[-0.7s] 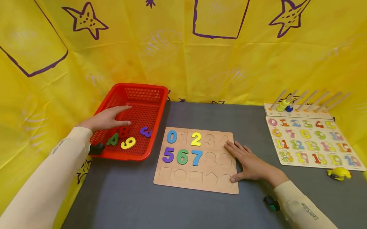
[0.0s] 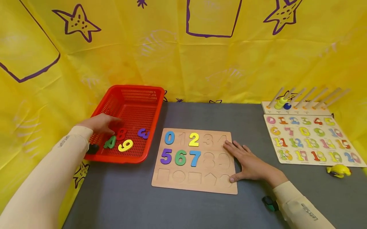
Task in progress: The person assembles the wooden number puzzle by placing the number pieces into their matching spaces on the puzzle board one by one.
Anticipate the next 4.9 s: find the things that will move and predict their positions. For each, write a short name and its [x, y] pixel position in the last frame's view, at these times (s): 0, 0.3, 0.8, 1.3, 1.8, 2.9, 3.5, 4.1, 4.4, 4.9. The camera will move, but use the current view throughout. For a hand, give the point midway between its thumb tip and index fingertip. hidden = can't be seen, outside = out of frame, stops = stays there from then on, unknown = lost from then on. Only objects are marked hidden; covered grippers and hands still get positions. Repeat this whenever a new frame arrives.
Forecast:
red number 8 piece: [122, 134] [122, 134] [123, 131] [124, 130] [126, 125] [127, 120] [126, 112] [168, 113] [188, 130] [206, 156]
left hand: [115, 128] [118, 130] [123, 134] [124, 132] [128, 126] [128, 118] [128, 114] [168, 112] [189, 127] [210, 154]

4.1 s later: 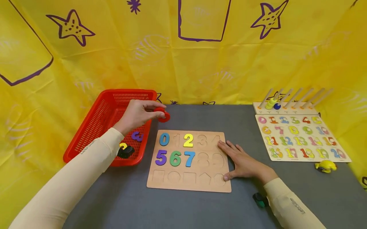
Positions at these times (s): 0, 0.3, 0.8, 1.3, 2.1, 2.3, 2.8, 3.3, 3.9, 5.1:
red number 8 piece: [162, 114] [182, 130] [200, 156] [202, 158] stops
left hand: [162, 113] [183, 127] [204, 154] [207, 156] [206, 158] [206, 158] [197, 148] [141, 108] [120, 113] [139, 139]

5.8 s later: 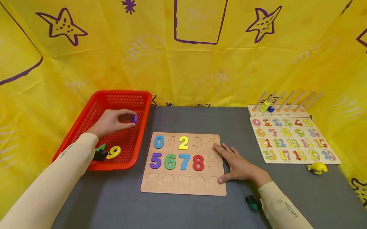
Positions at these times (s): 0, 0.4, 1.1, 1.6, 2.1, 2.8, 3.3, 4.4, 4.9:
purple number 3 piece: [135, 118] [137, 110] [160, 112] [184, 131] [199, 139] [198, 142] stops
left hand: [132, 122] [134, 108] [158, 107] [185, 129] [199, 141] [199, 142] [202, 144] [199, 145] [198, 143]

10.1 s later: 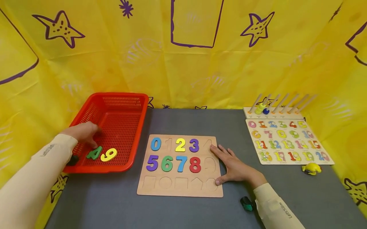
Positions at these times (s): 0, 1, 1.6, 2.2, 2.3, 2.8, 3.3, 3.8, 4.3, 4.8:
red number 1 piece: [95, 139] [106, 129] [114, 128] [138, 111] [143, 113] [166, 132] [171, 139] [170, 143] [170, 142] [170, 140]
left hand: [96, 142] [107, 132] [115, 130] [139, 113] [145, 114] [166, 133] [172, 141] [171, 141] stops

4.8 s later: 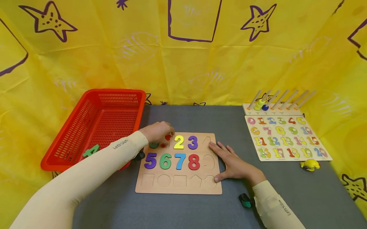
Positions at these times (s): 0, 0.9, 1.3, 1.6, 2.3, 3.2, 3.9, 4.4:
green number 4 piece: [91, 151] [91, 151] [91, 151] [91, 151] [91, 151] [104, 137] [111, 133] [120, 122]
left hand: [169, 141] [167, 144] [166, 144] [170, 133] [100, 132] [103, 138] [111, 133] [119, 123]

